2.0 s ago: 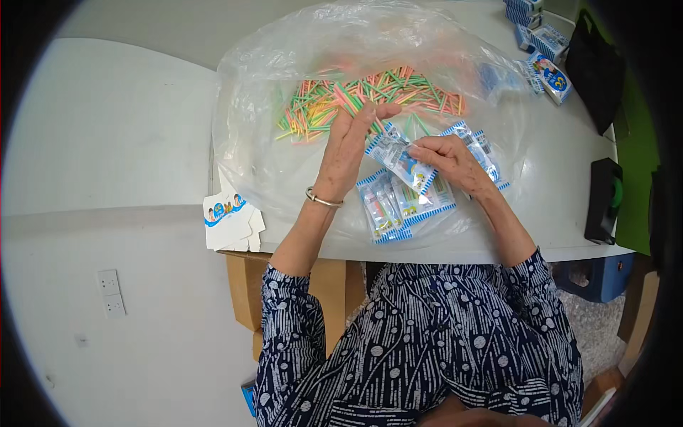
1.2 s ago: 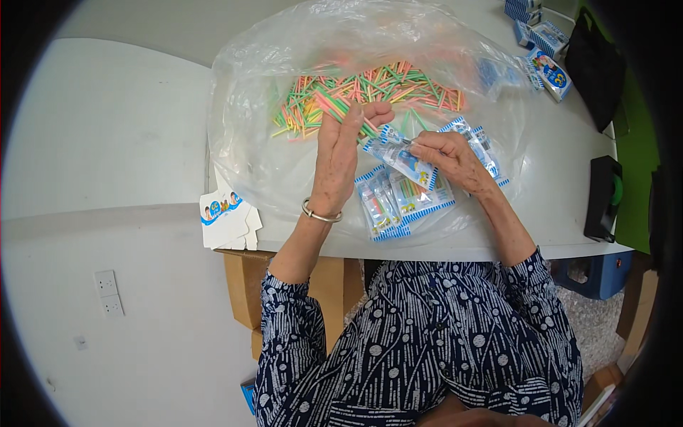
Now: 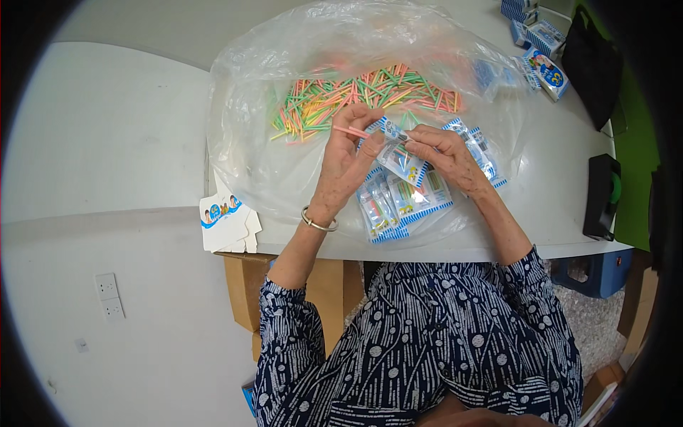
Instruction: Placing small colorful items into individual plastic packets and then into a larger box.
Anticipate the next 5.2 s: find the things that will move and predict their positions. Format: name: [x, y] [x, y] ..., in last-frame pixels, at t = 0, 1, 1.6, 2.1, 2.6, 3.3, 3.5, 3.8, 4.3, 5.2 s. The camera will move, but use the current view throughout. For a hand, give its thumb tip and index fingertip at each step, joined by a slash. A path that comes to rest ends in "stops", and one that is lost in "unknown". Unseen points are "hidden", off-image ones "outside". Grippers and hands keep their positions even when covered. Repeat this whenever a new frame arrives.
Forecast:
blue-striped plastic packet: [397, 154] [416, 130] [411, 131] [403, 140] [402, 148] [397, 159] [391, 165] [387, 159] [389, 142] [390, 148]
bunch of green and pink sticks: hidden hidden hidden [342, 131] [343, 104] [355, 118] [358, 123] [363, 129] hidden hidden
left hand: [380, 135]/[369, 107] [326, 121]/[327, 108] [320, 126]/[319, 123] [343, 147]/[349, 136] [345, 100]/[327, 71] [371, 129]/[378, 127] [371, 127]/[378, 126] [353, 109]/[369, 112] [365, 127]/[370, 115] [393, 150]/[385, 128]
right hand: [410, 150]/[401, 146] [420, 138]/[414, 141] [416, 136]/[412, 148] [410, 147]/[411, 164] [408, 157]/[414, 171] [403, 167]/[403, 177] [405, 165]/[399, 175] [406, 152]/[394, 164] [412, 146]/[393, 156] [400, 161]/[396, 164]

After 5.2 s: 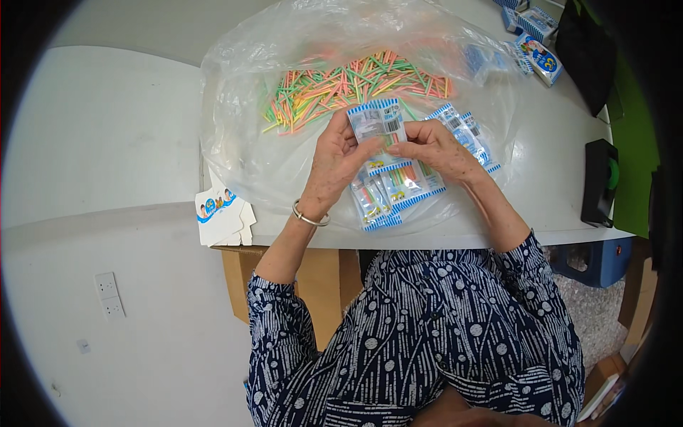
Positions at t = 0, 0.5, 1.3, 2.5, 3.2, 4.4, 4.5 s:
blue-striped plastic packet: [380, 136] [374, 150] [412, 170] [398, 183] stops
blue-striped plastic packet: [452, 128] [452, 128] [450, 139] [378, 154] [379, 170] [336, 76] [333, 78]
left hand: [383, 137]/[375, 115] [386, 146]/[376, 124] [402, 168]/[396, 136] [356, 134]/[352, 129] [312, 103]/[303, 90] [361, 118]/[370, 128] [362, 117]/[371, 126]
right hand: [390, 148]/[387, 152] [391, 166]/[390, 169] [464, 140]/[468, 130] [399, 158]/[413, 164] [396, 165]/[411, 170] [347, 82]/[336, 88] [346, 84]/[334, 91]

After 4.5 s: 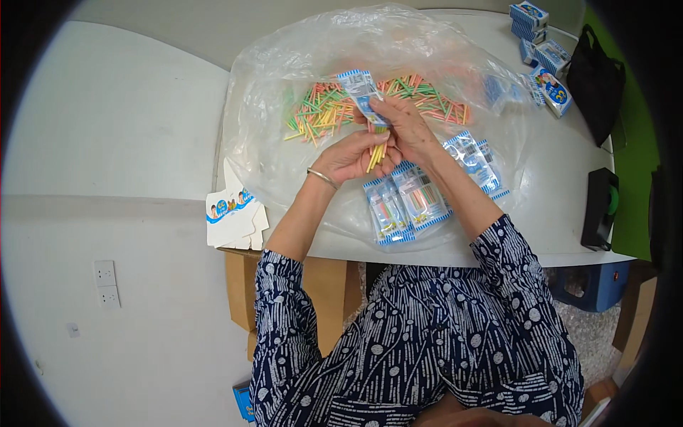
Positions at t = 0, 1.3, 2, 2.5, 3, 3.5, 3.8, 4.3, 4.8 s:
blue-striped plastic packet: [363, 95] [399, 144] [391, 133] [390, 125] [396, 136] [420, 169] [420, 191] [415, 201] [415, 201]
blue-striped plastic packet: [471, 161] [471, 161] [471, 161] [471, 161] [471, 161] [471, 161] [465, 162] [451, 154] [426, 165]
bunch of yellow, pink and green sticks: [377, 147] [356, 104] hidden hidden hidden hidden hidden hidden hidden
left hand: [385, 135]/[393, 144] [372, 101]/[394, 111] [388, 138]/[373, 99] [379, 116]/[377, 93] [396, 120]/[392, 98] [421, 158]/[421, 135] [418, 185]/[417, 159] [446, 153]/[436, 145] [413, 146]/[409, 145]
right hand: [373, 102]/[361, 107] [406, 147]/[404, 156] [404, 133]/[396, 137] [400, 127]/[390, 126] [398, 147]/[395, 144] [447, 154]/[449, 153] [471, 164]/[480, 154] [460, 165]/[464, 147] [435, 159]/[435, 159]

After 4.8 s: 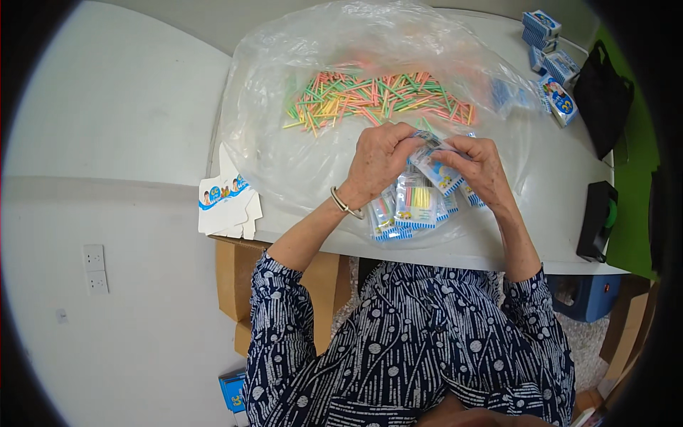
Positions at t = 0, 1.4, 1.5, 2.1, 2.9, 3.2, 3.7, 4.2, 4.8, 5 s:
blue-striped plastic packet: [437, 162] [420, 160] [420, 159] [404, 114] [353, 72] [366, 73] [382, 81] [400, 91] [399, 94] [389, 96]
bunch of colorful sticks: hidden hidden hidden [307, 82] [353, 112] [349, 109] [354, 103] [330, 93] [306, 84] [299, 82]
left hand: [418, 142]/[413, 140] [330, 90]/[310, 98] [327, 91]/[309, 99] [310, 92]/[304, 102] [346, 83]/[357, 85] [348, 86]/[353, 87] [357, 88]/[359, 88] [312, 94]/[304, 99] [308, 101]/[303, 103] [305, 93]/[307, 100]
right hand: [440, 157]/[439, 157] [429, 156]/[436, 167] [429, 155]/[436, 166] [408, 114]/[409, 128] [356, 72]/[351, 82] [367, 74]/[361, 80] [381, 82]/[370, 84] [401, 87]/[398, 90] [400, 91]/[397, 93] [388, 94]/[385, 96]

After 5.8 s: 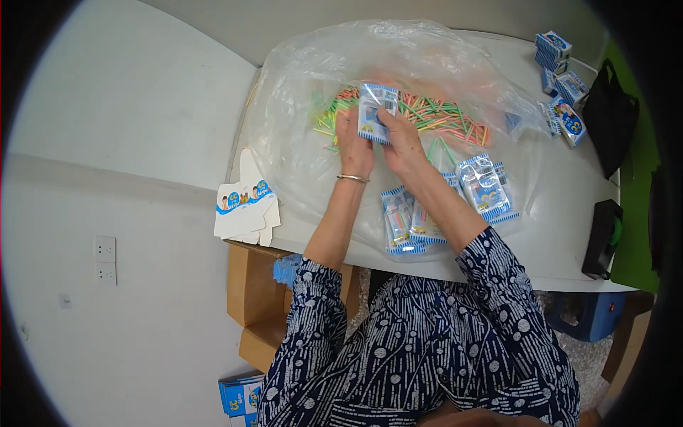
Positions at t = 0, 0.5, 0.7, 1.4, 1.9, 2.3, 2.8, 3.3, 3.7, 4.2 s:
blue-striped plastic packet: [377, 112] [398, 148] [401, 149] [418, 132] [420, 130] [409, 138] [408, 141] [411, 138] [404, 136] [404, 134]
bunch of colorful sticks: [330, 99] [338, 100] [356, 109] hidden hidden hidden hidden hidden hidden hidden
bunch of yellow sticks: hidden hidden hidden hidden [337, 120] [328, 94] [377, 94] [369, 96] [378, 96] hidden
left hand: [354, 100]/[359, 104] [332, 84]/[346, 86] [357, 94]/[372, 97] [328, 121]/[326, 126] [342, 129]/[328, 129] [342, 99]/[348, 105] [387, 102]/[397, 103] [389, 108]/[388, 91] [404, 132]/[390, 92] [393, 121]/[390, 99]
right hand: [384, 108]/[378, 105] [403, 140]/[401, 148] [407, 143]/[400, 150] [426, 127]/[419, 132] [429, 125]/[421, 128] [416, 136]/[414, 142] [412, 137]/[407, 143] [413, 132]/[404, 136] [414, 130]/[401, 128] [413, 128]/[400, 126]

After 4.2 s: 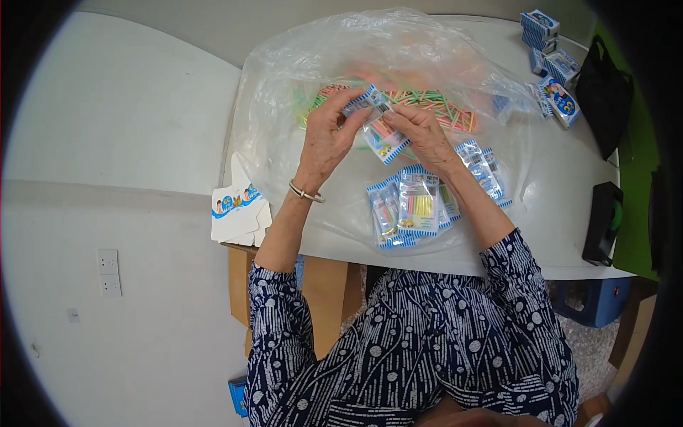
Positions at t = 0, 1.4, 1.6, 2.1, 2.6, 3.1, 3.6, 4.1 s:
blue-striped plastic packet: [377, 124] [420, 190] [414, 199] stops
blue-striped plastic packet: [479, 170] [466, 171] [467, 173] [437, 154] [414, 164] [419, 145] [421, 137] [373, 103]
left hand: [367, 113]/[363, 92] [414, 186]/[412, 161] [424, 174]/[416, 148] [429, 145]/[429, 138] [396, 149]/[395, 144] [346, 119]/[332, 112] [337, 112]/[328, 107] [331, 98]/[343, 100]
right hand: [388, 118]/[376, 118] [473, 171]/[483, 159] [478, 166]/[484, 155] [446, 152]/[447, 142] [420, 158]/[424, 164] [431, 139]/[433, 151] [429, 131]/[431, 143] [376, 106]/[367, 107]

